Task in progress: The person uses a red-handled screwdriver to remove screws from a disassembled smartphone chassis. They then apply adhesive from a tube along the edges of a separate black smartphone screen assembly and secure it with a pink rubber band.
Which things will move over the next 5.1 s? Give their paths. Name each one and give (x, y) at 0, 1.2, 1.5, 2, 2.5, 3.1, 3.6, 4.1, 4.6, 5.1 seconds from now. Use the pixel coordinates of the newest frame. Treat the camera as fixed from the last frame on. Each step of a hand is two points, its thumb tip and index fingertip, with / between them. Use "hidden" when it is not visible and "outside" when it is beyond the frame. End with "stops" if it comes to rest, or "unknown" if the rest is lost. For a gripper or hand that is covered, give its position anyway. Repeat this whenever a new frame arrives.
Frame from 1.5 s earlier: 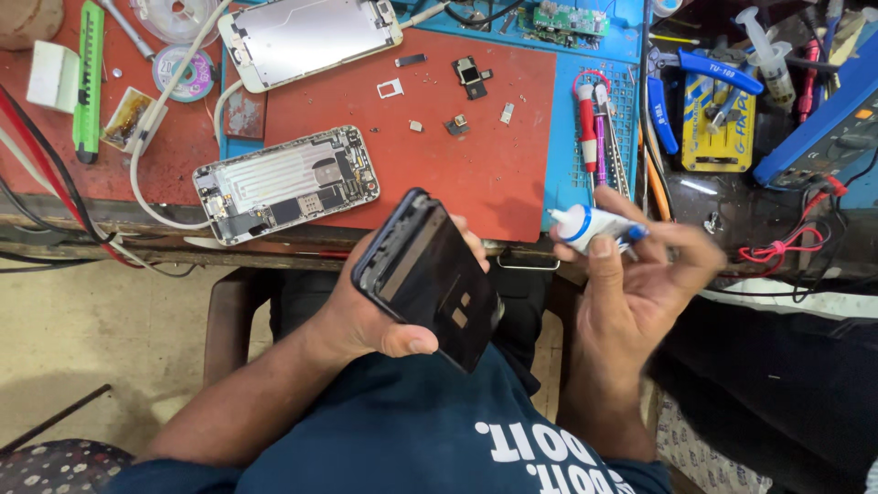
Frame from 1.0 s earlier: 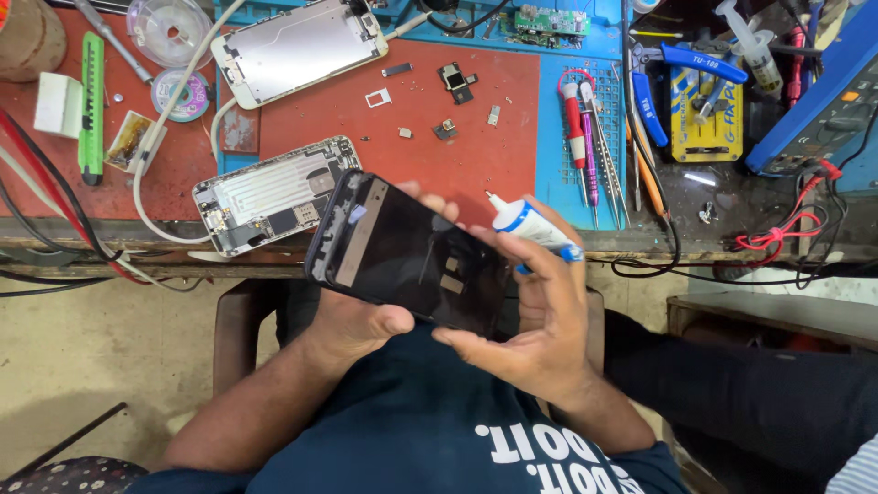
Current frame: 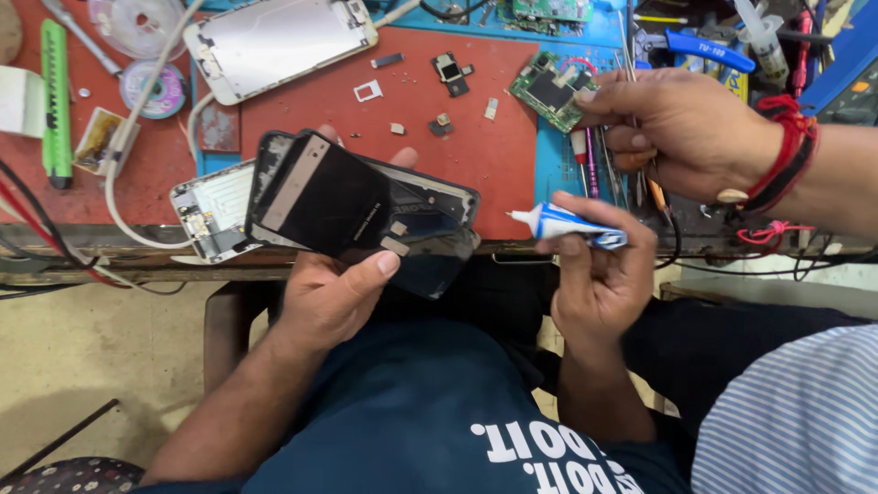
black smartphone with loose screen: (362, 213) (357, 213) (319, 228) (274, 252) (235, 273) (238, 275) (272, 263) (292, 265) (303, 268) (318, 271)
blue and white adhesive tube: (573, 226) (528, 224) (510, 231) (468, 230) (445, 236) (451, 228) (467, 226) (471, 231) (469, 234) (459, 238)
left hand: (397, 262)/(337, 135) (391, 259)/(331, 139) (362, 275)/(278, 148) (319, 299)/(285, 218) (281, 312)/(173, 201) (284, 318)/(180, 199) (319, 313)/(313, 257) (335, 314)/(330, 238) (346, 313)/(283, 192) (360, 319)/(322, 202)
right hand: (568, 235)/(603, 207) (522, 220)/(542, 211) (506, 228)/(530, 219) (471, 230)/(496, 217) (441, 236)/(468, 221) (450, 222)/(473, 214) (468, 224)/(493, 213) (468, 226)/(495, 217) (470, 229)/(493, 219) (457, 236)/(478, 220)

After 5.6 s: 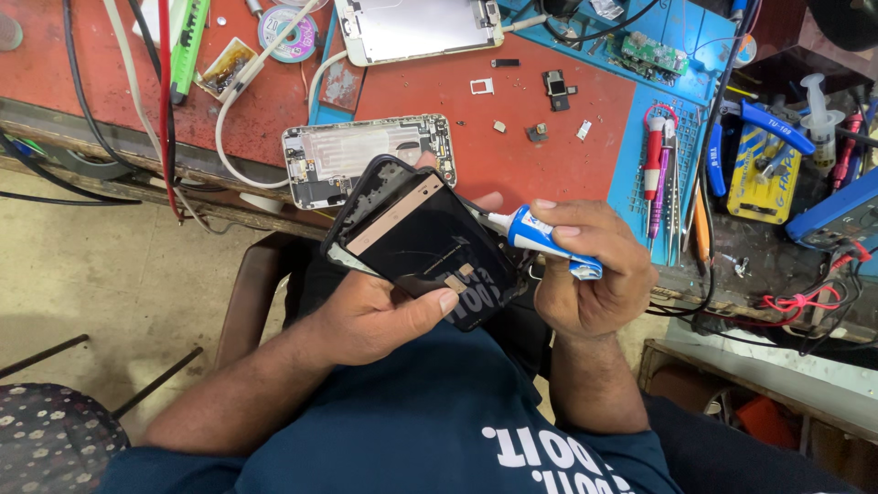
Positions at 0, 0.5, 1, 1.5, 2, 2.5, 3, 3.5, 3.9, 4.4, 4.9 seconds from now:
black smartphone with loose screen: (425, 244) (436, 252) (449, 265) (457, 275) (460, 284) (461, 289) (460, 292) (438, 241) (462, 207) (561, 282) (557, 272)
blue and white adhesive tube: (549, 239) (549, 244) (552, 241) (554, 229) (559, 221) (568, 222) (565, 228) (643, 223) (591, 228) (671, 189) (687, 202)
left hand: (450, 297)/(469, 204) (452, 311)/(473, 286) (458, 319)/(480, 242) (465, 330)/(492, 260) (461, 335)/(501, 238) (465, 340)/(502, 233) (463, 342)/(501, 238) (449, 298)/(468, 214) (495, 265)/(514, 209) (539, 318)/(545, 207) (545, 311)/(518, 178)
right hand: (544, 239)/(570, 226) (543, 242)/(570, 229) (548, 239)/(578, 224) (556, 233)/(578, 211) (558, 224)/(579, 204) (561, 224)/(584, 209) (564, 234)/(587, 210) (649, 235)/(697, 218) (559, 271)/(610, 212) (612, 232)/(687, 170) (620, 235)/(696, 192)

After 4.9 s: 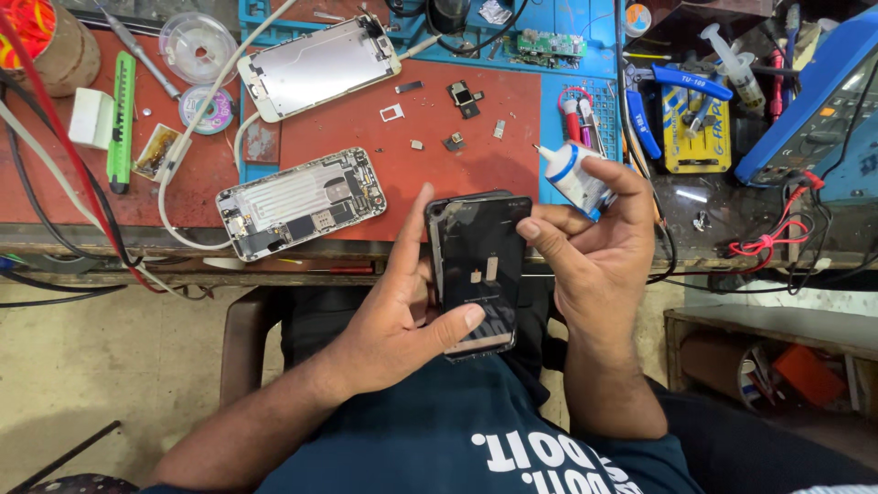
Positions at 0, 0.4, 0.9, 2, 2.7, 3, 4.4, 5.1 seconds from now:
black smartphone with loose screen: (475, 274) (471, 257) (457, 273) (445, 233) stops
blue and white adhesive tube: (579, 180) (553, 191) (516, 219) (494, 177) (496, 171) (492, 174) (510, 180) (511, 184)
left hand: (468, 315)/(419, 194) (436, 289)/(418, 189) (443, 273)/(459, 233) (429, 241)/(448, 242) (426, 242)/(444, 222) (428, 241)/(445, 231) (425, 239)/(443, 206) (427, 241)/(446, 210)
right hand: (528, 225)/(585, 168) (459, 263)/(544, 179) (483, 272)/(524, 207) (488, 183)/(499, 159) (491, 177)/(502, 156) (490, 180)/(502, 158) (505, 185)/(517, 164) (507, 190)/(516, 168)

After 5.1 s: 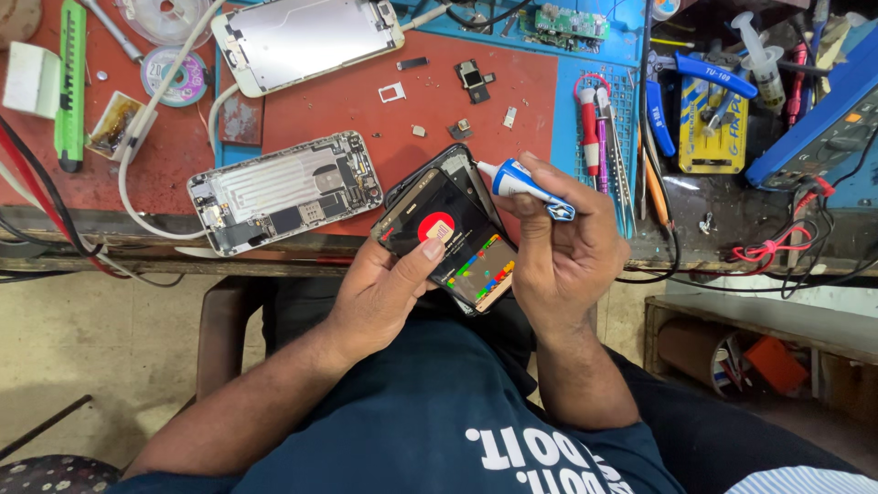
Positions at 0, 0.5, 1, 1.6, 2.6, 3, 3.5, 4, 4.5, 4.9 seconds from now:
black smartphone with loose screen: (446, 231) (446, 231) (449, 228) (451, 225) (449, 221) (448, 222) (471, 249) (455, 243) (465, 242) (469, 240)
blue and white adhesive tube: (530, 188) (531, 206) (537, 222) (541, 233) (553, 250) (559, 254) (700, 157) (697, 202) (689, 200) (689, 200)
left hand: (431, 245)/(453, 210) (427, 247)/(446, 211) (429, 245)/(449, 214) (424, 240)/(443, 207) (421, 237)/(441, 210) (417, 234)/(435, 208) (387, 256)/(454, 216) (412, 306)/(446, 223) (418, 329)/(472, 221) (415, 326)/(448, 202)
right hand: (524, 195)/(536, 171) (530, 213)/(543, 192) (536, 226)/(548, 208) (542, 239)/(555, 222) (557, 251)/(568, 233) (566, 254)/(573, 235) (710, 164)/(744, 167) (723, 195)/(749, 195) (443, 302)/(523, 216) (442, 277)/(518, 208)

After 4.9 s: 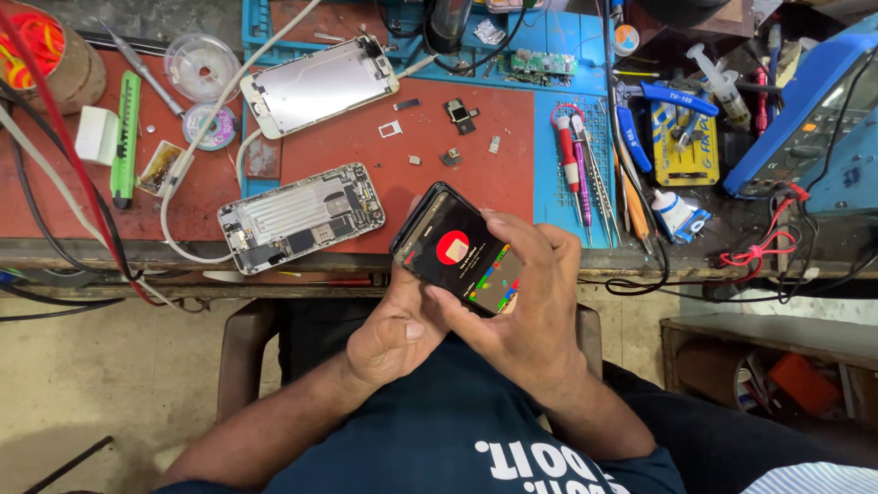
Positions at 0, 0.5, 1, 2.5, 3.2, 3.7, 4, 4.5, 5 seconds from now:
black smartphone with loose screen: (460, 254) (452, 239) (494, 295) (494, 272) (463, 272) (376, 258) (363, 254) (351, 250) (331, 251)
green circuit board with black shield: hidden hidden hidden hidden hidden (757, 365) (757, 365) (629, 285) (593, 188)
left hand: (415, 332)/(441, 224) (404, 290)/(418, 205) (425, 302)/(430, 244) (476, 320)/(468, 293) (439, 329)/(434, 291) (394, 296)/(384, 260) (386, 297)/(375, 259) (376, 293)/(365, 255) (369, 292)/(359, 259)
right hand: (440, 290)/(496, 220) (510, 295)/(549, 239) (543, 288)/(554, 252) (507, 297)/(512, 249) (475, 290)/(478, 265) (618, 328)/(633, 234) (708, 421)/(717, 309) (650, 242)/(636, 244) (615, 150)/(597, 162)

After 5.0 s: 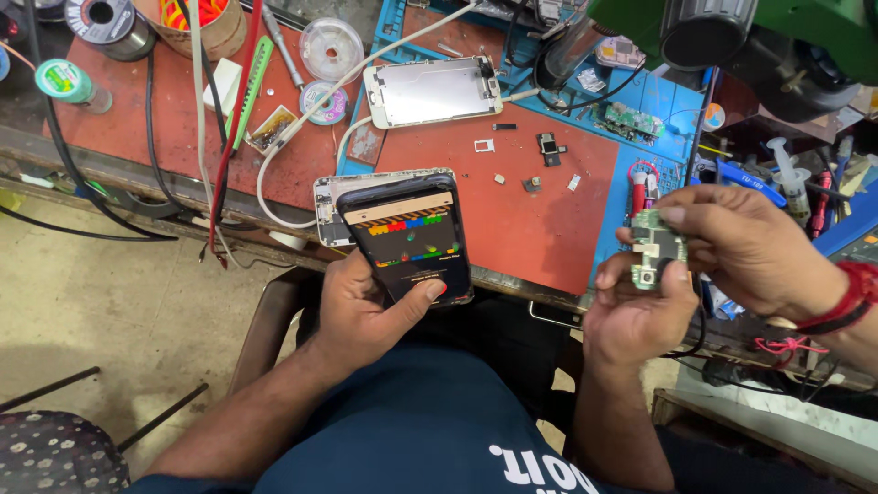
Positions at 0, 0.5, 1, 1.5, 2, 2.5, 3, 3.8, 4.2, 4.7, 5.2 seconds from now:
black smartphone with loose screen: (409, 240) (406, 236) (405, 236) (407, 232) (411, 229) (422, 211) (403, 206) (405, 211) (393, 237) (437, 244) (470, 256)
green circuit board with black shield: (656, 250) (827, 283) (624, 135) (612, 137) stops
pink rubber band: (643, 172) (643, 172) (643, 172) (643, 172) (643, 172) (643, 172) (643, 172) (643, 172) (643, 172) (643, 172) (686, 171)
left hand: (433, 288)/(432, 255) (434, 282)/(433, 251) (435, 287)/(434, 252) (437, 285)/(433, 248) (439, 281)/(434, 237) (450, 266)/(440, 226) (438, 262)/(424, 221) (435, 265)/(426, 224) (423, 276)/(416, 240) (454, 294)/(452, 252) (474, 288)/(483, 247)
right hand: (684, 221)/(661, 226) (816, 310)/(789, 256) (644, 156)/(650, 142) (631, 146)/(641, 127) (646, 173)/(656, 161) (777, 254)/(751, 252) (660, 136)/(649, 126) (673, 249)/(685, 242) outside (665, 167)/(680, 146) (714, 151)/(742, 158)

